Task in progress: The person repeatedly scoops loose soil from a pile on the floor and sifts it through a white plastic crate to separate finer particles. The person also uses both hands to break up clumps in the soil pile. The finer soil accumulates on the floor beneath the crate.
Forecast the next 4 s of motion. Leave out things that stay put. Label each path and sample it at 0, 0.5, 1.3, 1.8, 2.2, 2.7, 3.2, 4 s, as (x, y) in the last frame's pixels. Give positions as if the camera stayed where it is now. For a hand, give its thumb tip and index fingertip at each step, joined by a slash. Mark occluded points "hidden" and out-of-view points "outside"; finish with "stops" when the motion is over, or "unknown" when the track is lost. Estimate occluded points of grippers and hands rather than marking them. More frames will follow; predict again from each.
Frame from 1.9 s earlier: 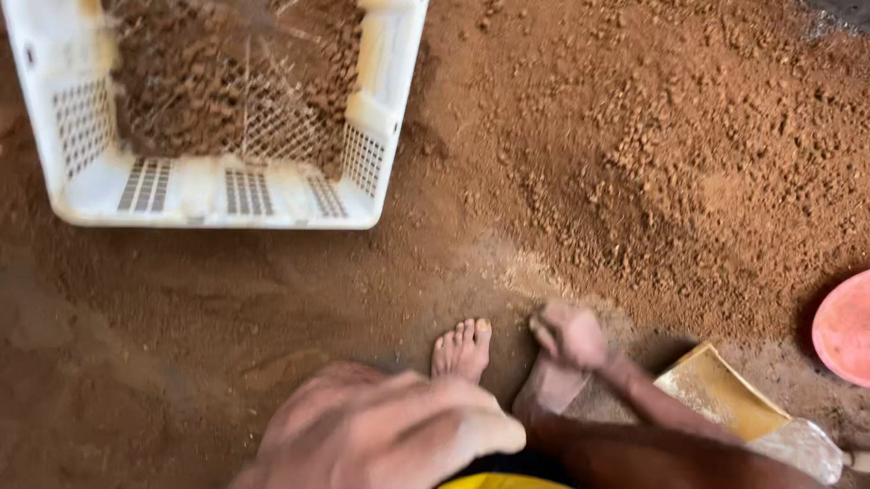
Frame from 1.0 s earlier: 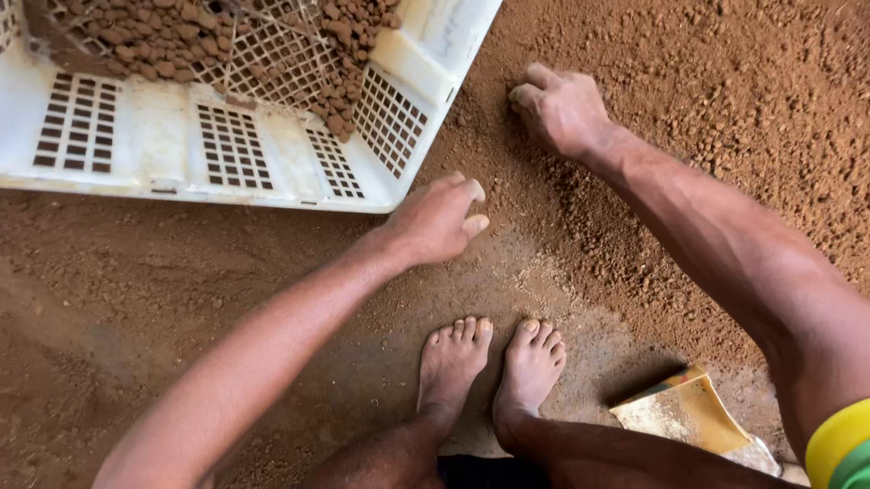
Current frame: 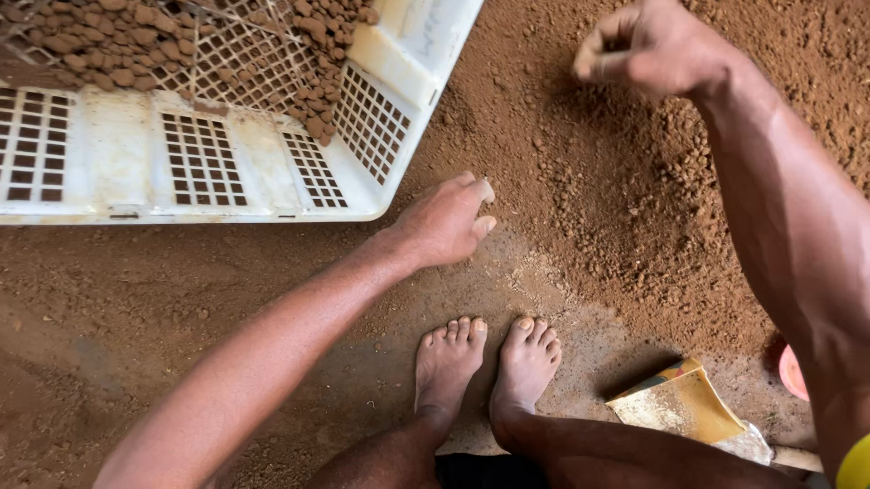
left hand: (494, 227)/(487, 207) (505, 218)/(495, 202) (511, 211)/(504, 195) (514, 213)/(507, 196) (516, 205)/(507, 192) (515, 207)/(507, 193) (524, 206)/(517, 193) (544, 208)/(536, 193)
right hand: (585, 66)/(584, 75) (575, 119)/(577, 114) (610, 119)/(604, 117) (613, 108)/(610, 112) (621, 79)/(620, 89) (598, 74)/(597, 80) (644, 132)/(646, 140) (704, 165)/(707, 172)

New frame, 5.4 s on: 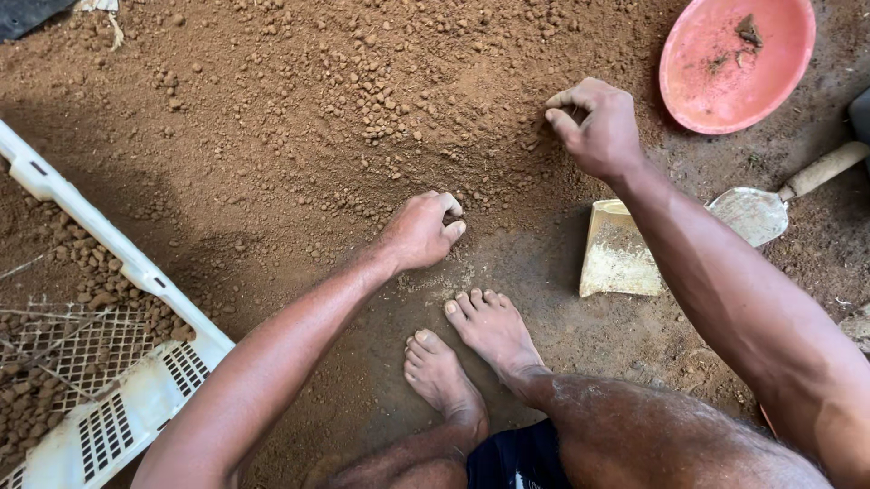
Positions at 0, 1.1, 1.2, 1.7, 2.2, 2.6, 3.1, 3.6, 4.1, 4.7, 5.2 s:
yellow cut plastic scoop: (620, 250) (620, 250) (620, 250) (620, 250) (620, 250) (620, 250) (653, 234) (781, 283) stops
left hand: (462, 228)/(455, 217) (444, 243)/(436, 230) (443, 243)/(435, 231) (443, 244)/(435, 231) (444, 243)/(436, 229) (456, 244)/(449, 231) (481, 239)/(474, 227) (476, 240)/(469, 232) (467, 241)/(460, 233) stops
right hand: (553, 113)/(554, 109) (493, 163)/(495, 166) (502, 167)/(501, 170) (505, 155)/(506, 155) (566, 146)/(562, 148) (742, 72)/(743, 64) (656, 189)/(649, 183) (625, 177)/(627, 176) (618, 139)/(614, 135) (551, 140)/(549, 138) (699, 91)/(701, 78)

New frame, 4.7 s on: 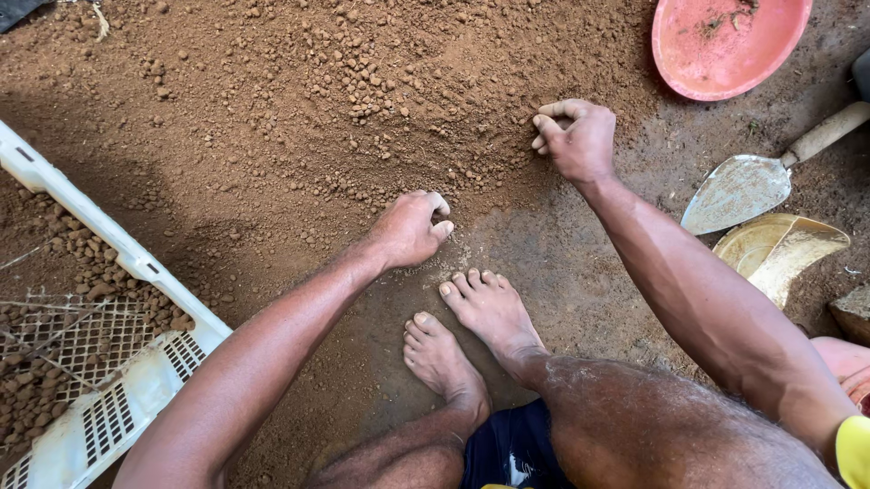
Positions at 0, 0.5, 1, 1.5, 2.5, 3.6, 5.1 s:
left hand: (450, 227)/(443, 217) (454, 229)/(447, 220) (456, 227)/(449, 217) (450, 229)/(443, 216) (435, 232)/(427, 222) (415, 235)/(405, 229) (391, 221)/(387, 221)
right hand: (540, 118)/(538, 115) (695, 54)/(697, 40) (546, 119)/(551, 115) (536, 123)/(538, 122) (639, 58)/(638, 60) (436, 144)/(440, 150) (382, 81)/(388, 80)

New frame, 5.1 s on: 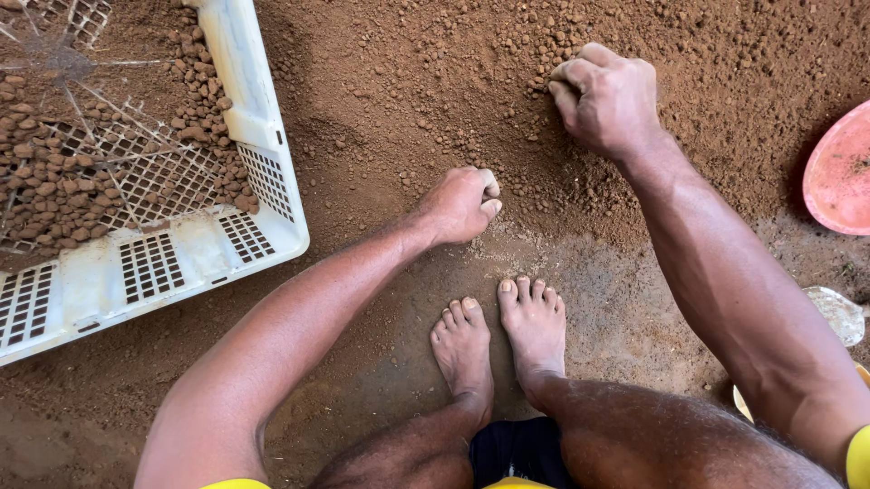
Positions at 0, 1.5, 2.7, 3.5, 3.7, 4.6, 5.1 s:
left hand: (497, 206)/(490, 205) (520, 106)/(521, 91) (523, 106)/(523, 92) (522, 106)/(524, 89) (522, 107)/(523, 92) (510, 127)/(513, 116) (508, 129)/(510, 118)
right hand: (558, 77)/(562, 79) (594, 75)/(596, 64) (605, 91)/(614, 83) (592, 84)/(600, 77) (590, 74)/(599, 79) (604, 11)/(612, 13) (608, 38)/(608, 36)

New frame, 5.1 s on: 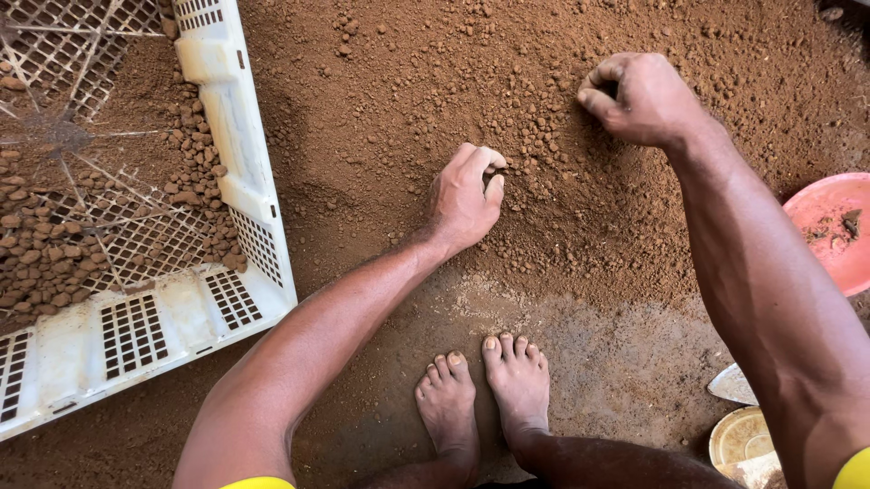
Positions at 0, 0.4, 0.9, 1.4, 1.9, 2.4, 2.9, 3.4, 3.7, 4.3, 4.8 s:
left hand: (496, 181)/(498, 171) (508, 173)/(509, 160) (610, 167)/(616, 156) (619, 173)/(627, 160) (604, 170)/(610, 157) (604, 170)/(609, 156) (601, 169)/(607, 159) (597, 168)/(601, 156) (589, 168)/(594, 155) (584, 167)/(589, 153) (607, 168)/(614, 153)
right hand: (587, 103)/(587, 101) (585, 143)/(586, 144) (867, 225)/outside (769, 114)/(774, 106) (780, 117)/(777, 117) (759, 109)/(758, 114) (711, 78)/(707, 83) (705, 75)/(703, 80) (717, 71)/(712, 75) (680, 74)/(676, 73) (778, 118)/(774, 123)

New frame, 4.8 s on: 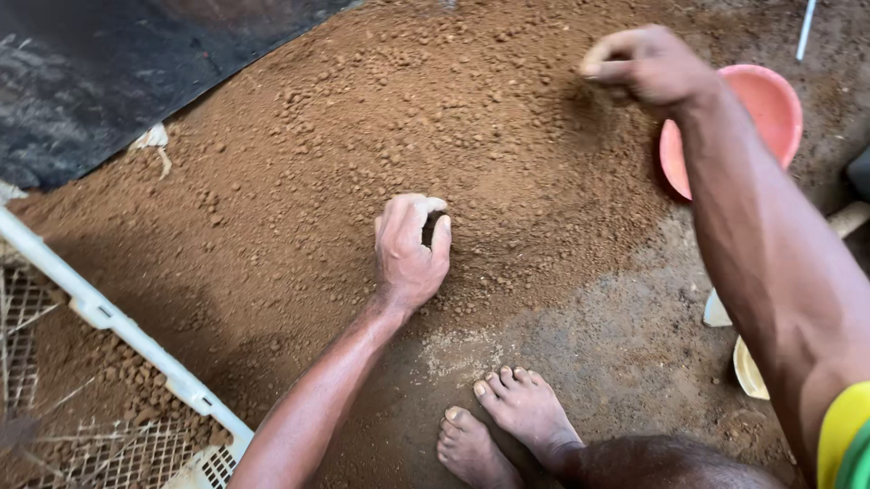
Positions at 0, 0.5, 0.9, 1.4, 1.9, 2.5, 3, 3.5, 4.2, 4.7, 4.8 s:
left hand: (445, 218)/(441, 206) (506, 198)/(506, 185) (487, 202)/(485, 188) (480, 202)/(477, 188) (478, 202)/(477, 189) (478, 203)/(476, 187) (478, 204)/(475, 187) (479, 204)/(477, 188) (489, 196)/(488, 182) (493, 201)/(492, 185) (488, 203)/(486, 187)
right hand: (588, 73)/(588, 77) (688, 77)/(689, 74) (600, 42)/(601, 46) (616, 16)/(616, 22) (611, 21)/(612, 24) (633, 13)/(631, 19) (638, 13)/(633, 12) (636, 6)/(639, 17) (754, 63)/(751, 69) (673, 53)/(663, 45) (672, 52)/(664, 49)

